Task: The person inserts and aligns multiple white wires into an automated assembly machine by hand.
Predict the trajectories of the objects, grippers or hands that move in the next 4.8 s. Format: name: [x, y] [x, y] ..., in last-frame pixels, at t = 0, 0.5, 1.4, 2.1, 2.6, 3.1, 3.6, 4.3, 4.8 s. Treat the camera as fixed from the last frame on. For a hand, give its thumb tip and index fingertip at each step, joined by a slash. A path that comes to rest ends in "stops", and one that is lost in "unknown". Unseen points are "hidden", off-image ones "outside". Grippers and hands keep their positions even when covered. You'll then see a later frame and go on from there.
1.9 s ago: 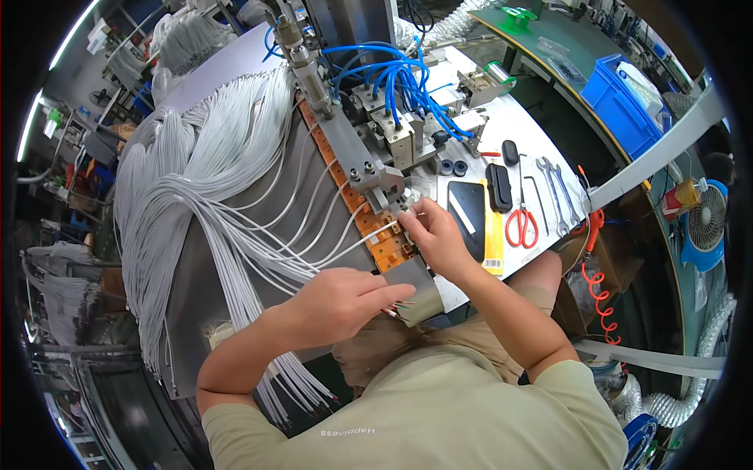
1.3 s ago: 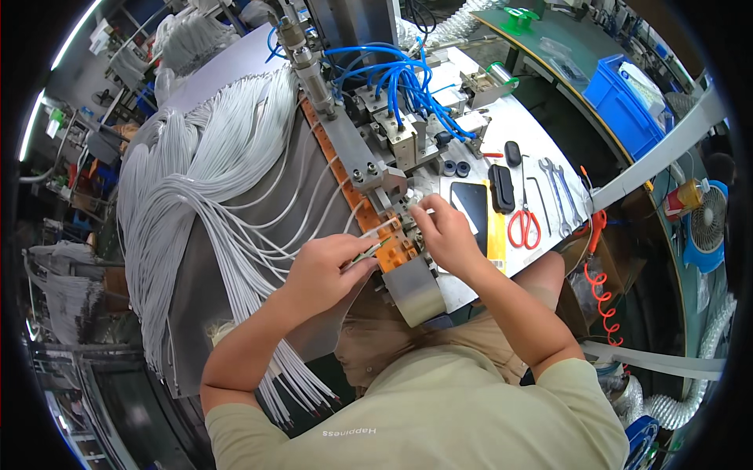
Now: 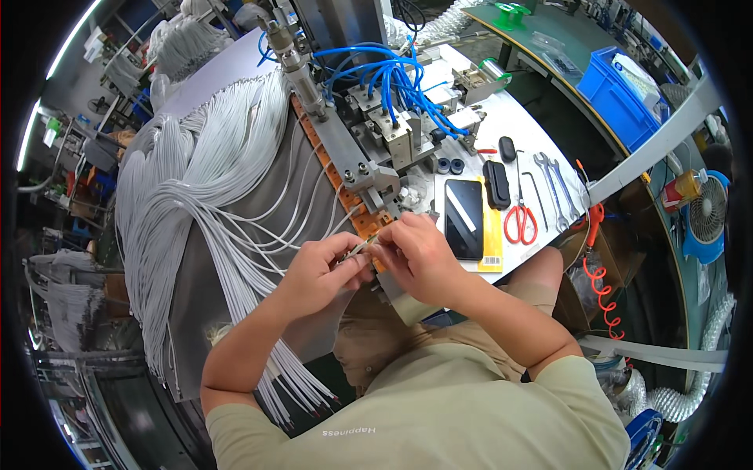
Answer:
small bunch of white wires: [348, 254] [364, 258] [356, 249] [350, 254] [366, 256] [351, 245] [356, 250] [351, 256] [391, 276]
white wire: hidden [378, 231] [348, 218] [348, 218] [348, 218] hidden hidden hidden hidden
white wire: hidden hidden hidden [373, 250] [378, 231] [348, 218] [348, 218] [348, 218] hidden
left hand: [366, 260]/[371, 260] [369, 263]/[370, 246] [363, 255]/[366, 244] [363, 264]/[373, 254] [371, 264]/[379, 245] [363, 255]/[368, 246] [370, 258]/[367, 248] [368, 266]/[373, 258] [376, 277]/[383, 258]
right hand: [380, 247]/[384, 241] [399, 212]/[408, 221] [383, 253]/[388, 249] [378, 252]/[387, 244] [398, 208]/[407, 218] [415, 233]/[421, 236] [381, 256]/[385, 256] [385, 263]/[386, 248] [404, 213]/[412, 214]

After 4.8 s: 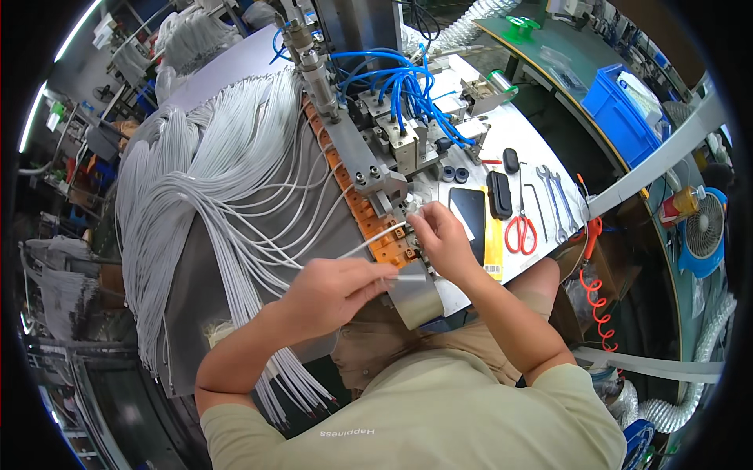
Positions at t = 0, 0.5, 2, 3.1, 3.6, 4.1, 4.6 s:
small bunch of white wires: [394, 277] [371, 263] [362, 255] [367, 261] [363, 249] [368, 251] [362, 258]
white wire: [372, 240] [378, 237] [353, 219] [353, 219] hidden hidden hidden
white wire: hidden hidden hidden [383, 234] [364, 219] stops
left hand: [379, 278]/[386, 259] [372, 269]/[371, 261] [372, 265]/[370, 253] [371, 270]/[376, 254] [369, 259]/[372, 243] [371, 257]/[372, 247] [369, 260]/[375, 256]
right hand: [406, 217]/[414, 218] [401, 218]/[408, 229] [386, 266]/[387, 255] [404, 217]/[411, 223] [414, 217]/[417, 221] [386, 258]/[392, 249] [390, 260]/[394, 250]

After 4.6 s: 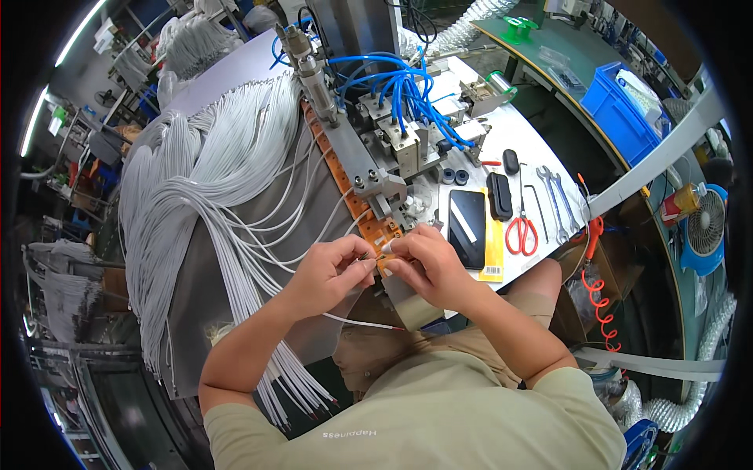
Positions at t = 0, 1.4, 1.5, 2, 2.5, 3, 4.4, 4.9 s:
small bunch of white wires: [362, 261] [281, 272] [282, 272] [357, 255] [366, 252] [370, 264] hidden hidden
white wire: hidden [382, 238] [382, 238] [366, 227] stops
left hand: [369, 263]/[375, 260] [354, 258]/[363, 245] [354, 257]/[363, 244] [362, 257]/[368, 242] [369, 259]/[371, 248] [375, 272]/[381, 266] [372, 262]/[376, 249] [371, 274]/[374, 267]
right hand: [390, 263]/[393, 253] [403, 222]/[411, 225] [401, 220]/[409, 225] [414, 241]/[418, 240] [387, 258]/[390, 251] [394, 265]/[397, 258] [390, 262]/[394, 250] [387, 272]/[392, 261]

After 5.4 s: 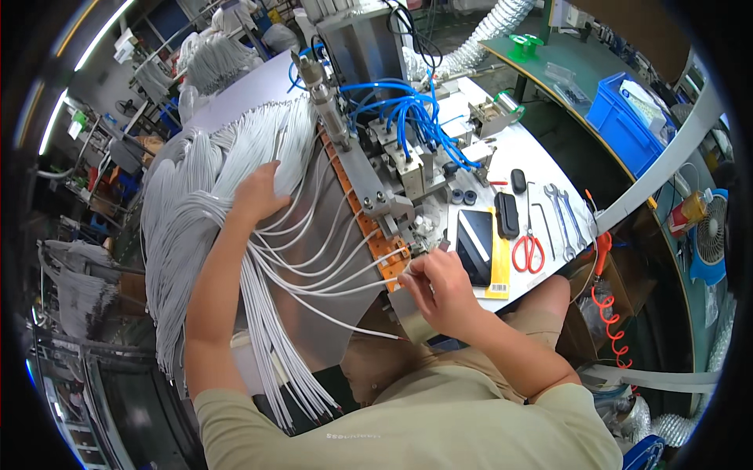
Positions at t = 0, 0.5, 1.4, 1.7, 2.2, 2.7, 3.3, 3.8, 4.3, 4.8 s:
large bunch of white wires: [261, 311] [261, 311] [261, 311] [261, 311] [261, 311] [261, 311] [261, 311] [277, 303] [285, 303] [311, 292]
white wire: [355, 329] [355, 329] [355, 329] [314, 305] [375, 272] [384, 266] [385, 277] [351, 311] [371, 266] [375, 264]
white wire: [367, 286] [382, 262] [381, 264] [379, 264] [390, 254] [390, 254] [390, 254] hidden hidden hidden
left hand: [286, 196]/[275, 157] [291, 151]/[273, 134] [320, 205]/[318, 194] [382, 352]/[390, 338] [377, 280]/[384, 270] [378, 278]/[381, 267] [380, 292]/[380, 283] [283, 302]/[268, 281] [286, 395]/[301, 333] [360, 338]/[380, 323]
right hand: [404, 278]/[414, 275] [417, 244]/[425, 249] [416, 241]/[423, 246] [411, 239]/[417, 248] [404, 297]/[407, 290] [395, 278]/[395, 270] [394, 282]/[402, 277] [394, 298]/[401, 296] [412, 243]/[420, 251] [410, 237]/[414, 245]

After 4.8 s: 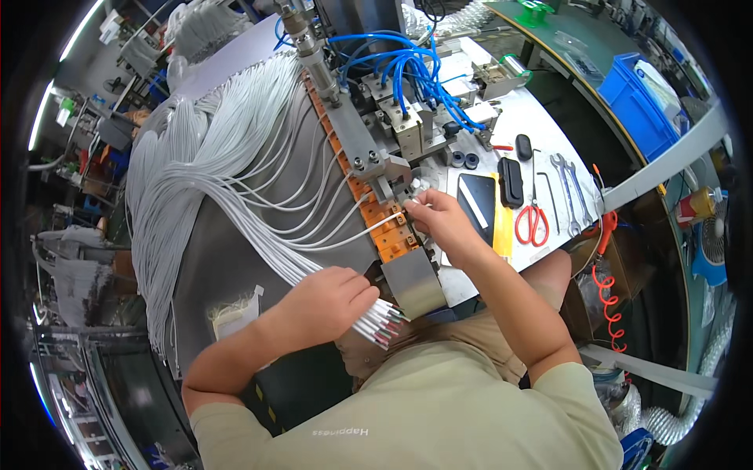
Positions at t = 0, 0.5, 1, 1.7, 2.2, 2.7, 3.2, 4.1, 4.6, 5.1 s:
large bunch of white wires: [294, 266] [294, 266] [267, 242] [260, 246] [259, 247] [251, 233] [258, 253] stops
white wire: hidden hidden hidden hidden hidden [372, 233] [387, 220] [355, 206] stops
left hand: [351, 312]/[372, 295] [350, 317]/[368, 312] [368, 244]/[371, 243] [364, 252]/[359, 240] [365, 253]/[364, 241] [347, 245]/[344, 228] [372, 263]/[372, 245] [368, 251]/[364, 239] [366, 262]/[375, 247] [365, 267]/[375, 247]
right hand: [406, 200]/[411, 209] [413, 204]/[421, 207] [399, 247]/[401, 241] [376, 248]/[380, 237] [381, 250]/[385, 247] [394, 221]/[401, 219] [408, 204]/[415, 212] [381, 255]/[382, 240] [384, 254]/[389, 246] [409, 204]/[415, 211]

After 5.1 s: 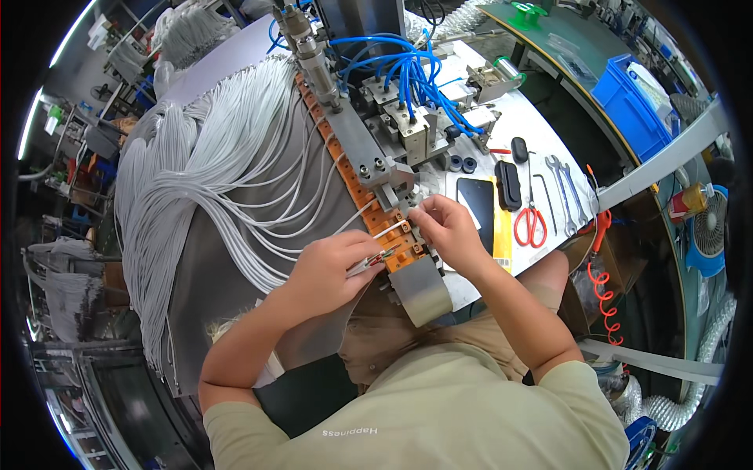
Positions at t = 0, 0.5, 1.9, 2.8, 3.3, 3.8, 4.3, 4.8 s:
white wire: [389, 229] [360, 213] [360, 213] [360, 213] [360, 213] [360, 213] hidden hidden
white wire: hidden hidden [385, 231] [392, 228] [392, 228] [391, 228] [361, 213] [361, 213]
left hand: [371, 276]/[380, 255] [369, 255]/[369, 246] [365, 262]/[365, 243] [370, 277]/[380, 259] [366, 279]/[378, 259] [366, 280]/[379, 258] [375, 264]/[376, 255] [377, 263]/[374, 251]
right hand: [411, 210]/[418, 217] [427, 216]/[433, 222] [414, 215]/[422, 219] [413, 213]/[420, 214] [411, 213]/[419, 213] [411, 214]/[421, 218] [412, 261]/[417, 254] [392, 262]/[395, 253]

